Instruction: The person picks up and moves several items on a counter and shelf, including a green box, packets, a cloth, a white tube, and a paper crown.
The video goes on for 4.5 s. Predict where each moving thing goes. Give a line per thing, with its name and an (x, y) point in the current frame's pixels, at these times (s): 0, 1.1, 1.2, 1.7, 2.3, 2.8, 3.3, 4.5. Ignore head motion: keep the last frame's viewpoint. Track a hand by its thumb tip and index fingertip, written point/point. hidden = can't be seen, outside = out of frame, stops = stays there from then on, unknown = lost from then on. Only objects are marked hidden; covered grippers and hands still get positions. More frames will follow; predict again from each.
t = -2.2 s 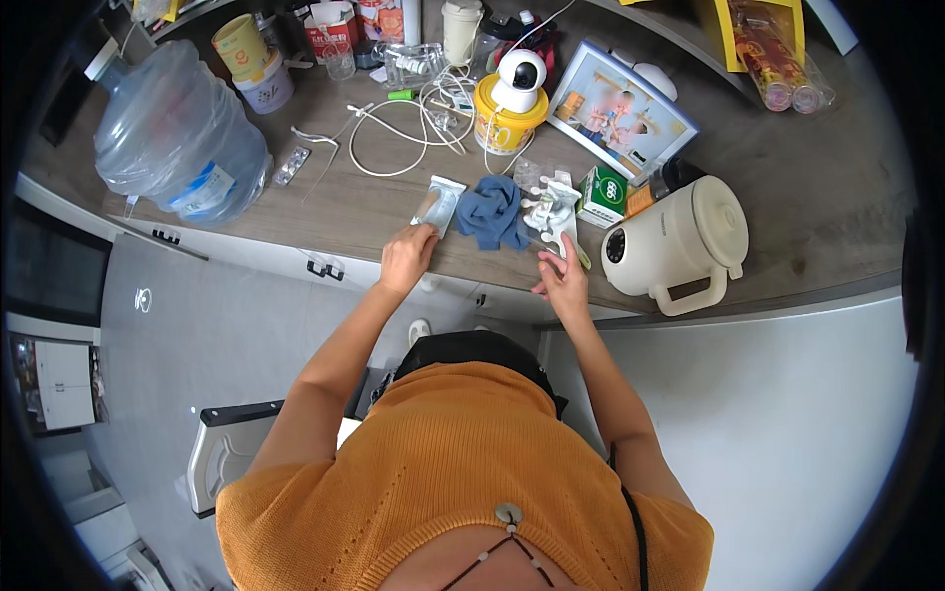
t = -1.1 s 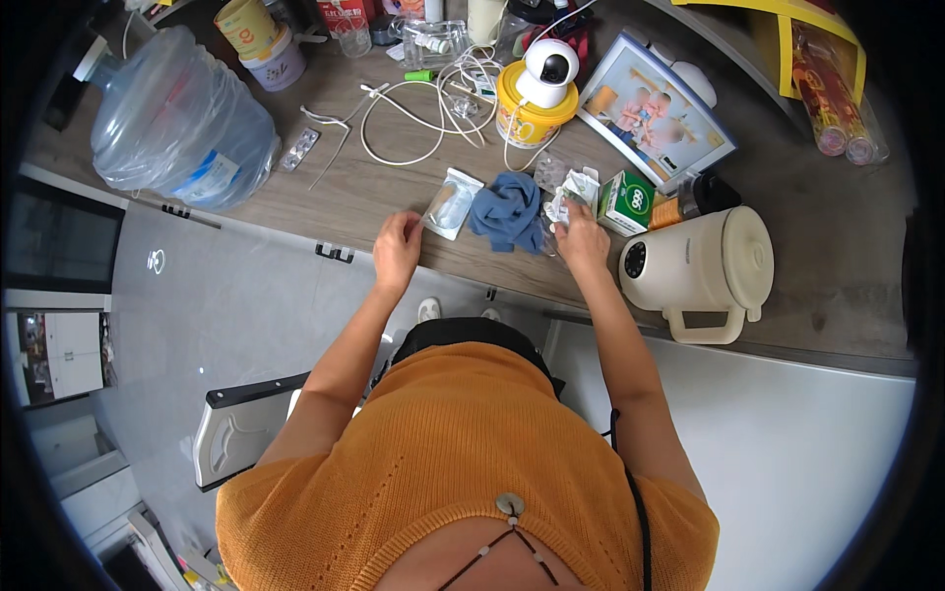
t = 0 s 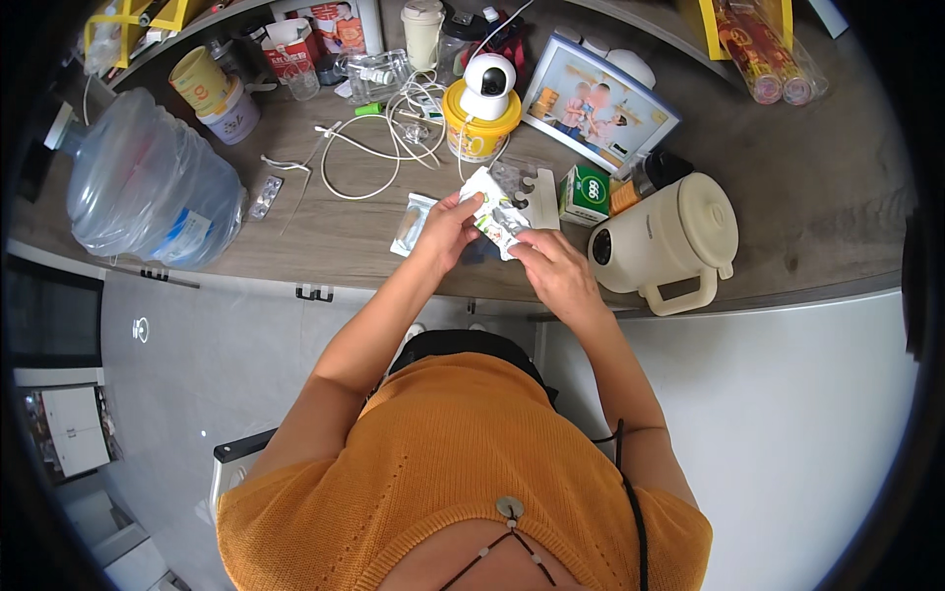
crumpled white foil packet: (496, 213) (288, 221) (283, 223) (283, 223) (283, 223) (285, 221) (293, 215) (312, 194)
yellow paper crown in clear wrapper: (542, 199) (542, 208) (542, 206) (561, 199) (519, 198) (475, 210) (443, 200) (404, 192)
left hand: (482, 193)/(485, 195) (279, 242)/(284, 237) (279, 245)/(283, 239) (323, 229)/(326, 225) (314, 238)/(315, 235) (271, 240)/(254, 230) (287, 236)/(265, 217) (316, 211)/(316, 200)
right hand: (529, 260)/(521, 249) (540, 267)/(544, 238) (544, 257)/(547, 232) (597, 243)/(589, 235) (571, 237)/(565, 231) (537, 226)/(531, 224) (506, 215)/(502, 210) (464, 202)/(457, 197)

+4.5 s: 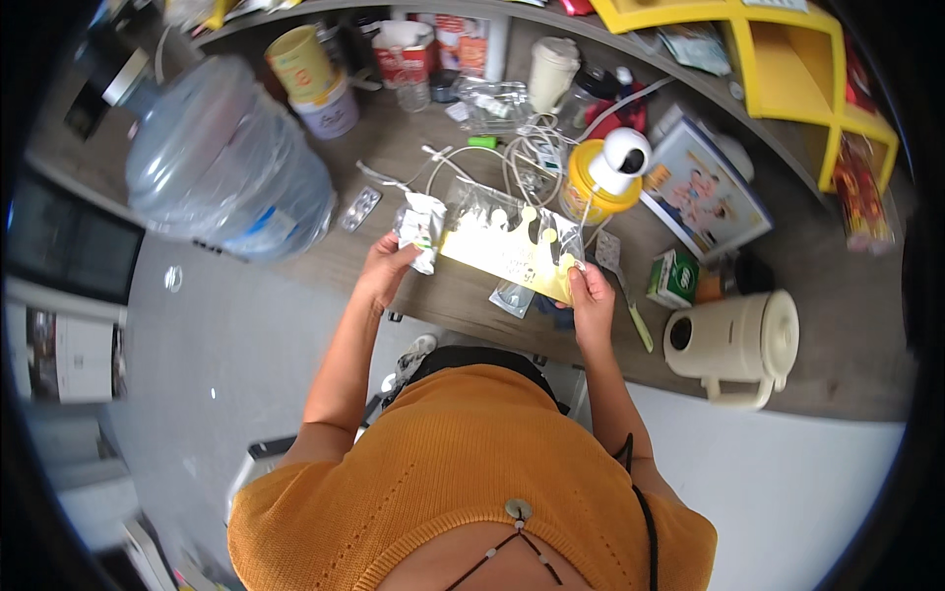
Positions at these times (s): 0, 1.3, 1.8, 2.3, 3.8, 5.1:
crumpled white foil packet: (421, 229) (475, 515) (434, 543) hidden hidden hidden
yellow paper crown in clear wrapper: (511, 244) (442, 510) (413, 523) hidden hidden hidden
blue cloth: (555, 312) (555, 312) (555, 312) (555, 312) (605, 333) (588, 314)
blister pack of white pills: (607, 250) (607, 250) (607, 250) (607, 250) (605, 255) (512, 294)
left hand: (419, 246)/(420, 233) (456, 504)/(472, 500) (437, 508)/(449, 509) (519, 416)/(526, 420) (577, 275)/(596, 252) (507, 304)/(511, 282)
right hand: (573, 271)/(565, 263) (411, 501)/(416, 501) (387, 518)/(377, 527) (538, 444)/(543, 436) (609, 353)/(618, 338) (584, 332)/(592, 316)

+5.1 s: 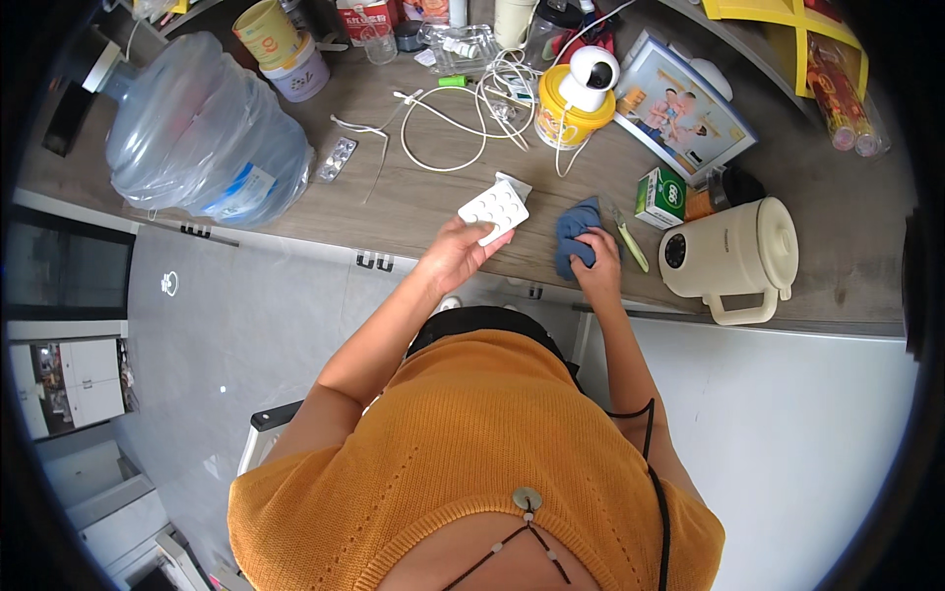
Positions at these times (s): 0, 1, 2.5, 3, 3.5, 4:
blue cloth: (577, 236) (571, 232) (566, 234) (586, 171) (578, 181) (586, 185)
blister pack of white pills: (493, 211) (476, 206) (488, 96) outside outside outside
left hand: (491, 225)/(493, 205) (472, 224)/(471, 215) (468, 118)/(466, 123) (414, 1)/(417, 5) outside outside
right hand: (575, 257)/(582, 239) (565, 253)/(571, 234) (560, 273)/(568, 225) (597, 172)/(601, 148) (588, 184)/(590, 158) (595, 190)/(598, 163)

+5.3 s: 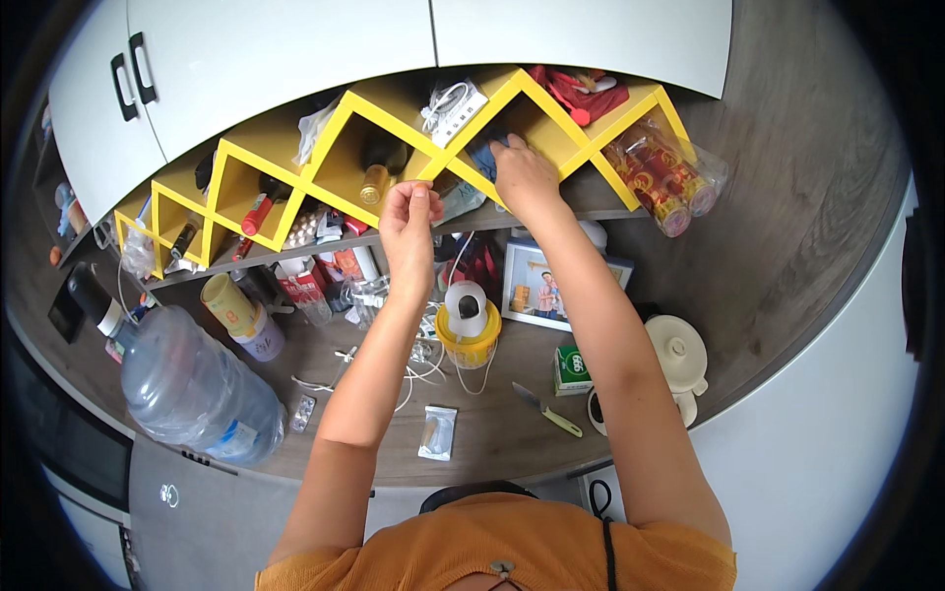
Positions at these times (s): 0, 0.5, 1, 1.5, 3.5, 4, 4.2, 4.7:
blue cloth: (489, 158) (512, 169) (512, 169) (512, 169) (568, 197) (592, 210) (586, 208) (566, 201)
knife with pale green handle: (546, 409) (546, 409) (544, 407) (544, 405) (608, 231) (637, 242) (621, 239) (590, 188)
left hand: (419, 185)/(429, 189) (431, 289)/(438, 289) (438, 333)/(444, 330) (479, 232)/(480, 208) (564, 241)/(575, 221) (577, 206)/(574, 191) (566, 214)/(568, 208) (508, 186)/(514, 179)
right hand: (507, 168)/(497, 145) (550, 377)/(544, 360) (571, 423)/(569, 408) (571, 421)/(569, 415) (612, 252)/(615, 228) (645, 261)/(646, 237) (633, 260)/(632, 235) (593, 203)/(595, 199)

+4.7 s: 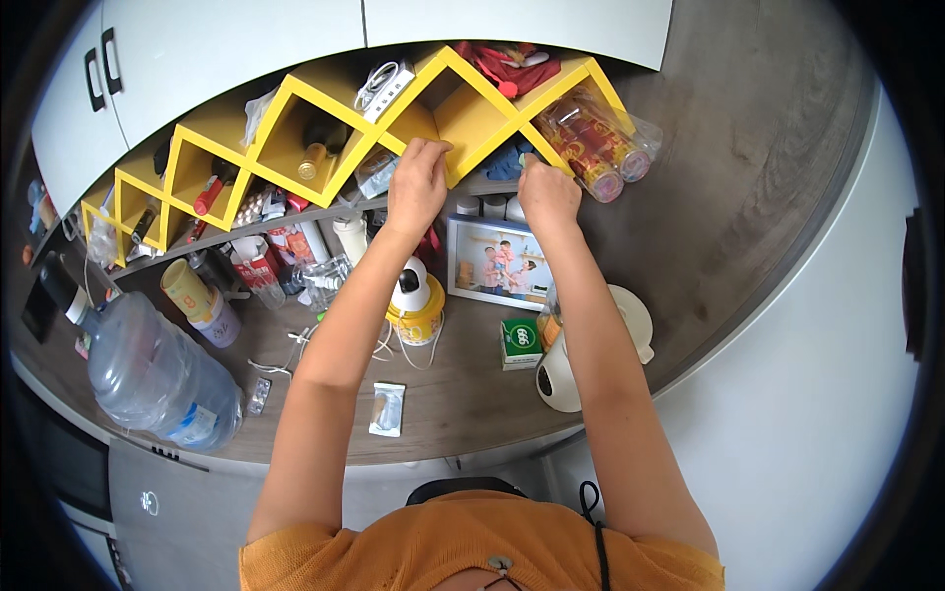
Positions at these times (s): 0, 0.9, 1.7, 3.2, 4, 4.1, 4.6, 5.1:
blue cloth: (506, 161) (506, 161) (506, 161) (480, 175) (485, 211) (485, 208) (504, 185) (495, 202)
knife with pale green handle: (526, 160) (523, 194) hidden hidden (512, 211) (508, 202) (515, 207) (523, 212)
left hand: (442, 158)/(448, 152) (439, 170)/(453, 161) (432, 159)/(445, 151) (423, 154)/(436, 144) (466, 221)/(458, 194) (469, 217)/(462, 193) (468, 216)/(468, 198) (482, 202)/(481, 198)
right hand: (531, 174)/(532, 171) (534, 208)/(532, 189) (511, 166)/(513, 163) (495, 168)/(498, 165) (522, 231)/(520, 206) (519, 221)/(517, 196) (541, 191)/(543, 183) (539, 238)/(537, 210)

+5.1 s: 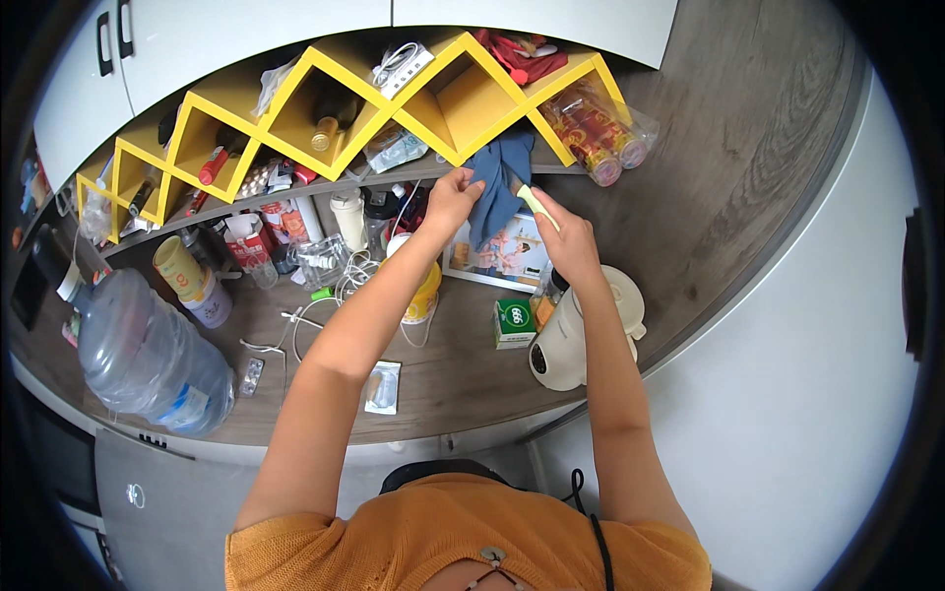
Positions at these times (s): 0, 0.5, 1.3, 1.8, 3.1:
blue cloth: (499, 183) (473, 250) (457, 360) stops
knife with pale green handle: (526, 194) (527, 289) (527, 354) (501, 364) (498, 366)
left hand: (484, 184)/(482, 180) (466, 274)/(463, 261) (451, 338)/(449, 328) (445, 360)/(446, 353) (408, 382)/(412, 376)
right hand: (540, 218)/(539, 192) (546, 322)/(546, 291) (541, 375)/(541, 354) (509, 384)/(511, 363) (500, 386)/(500, 364)

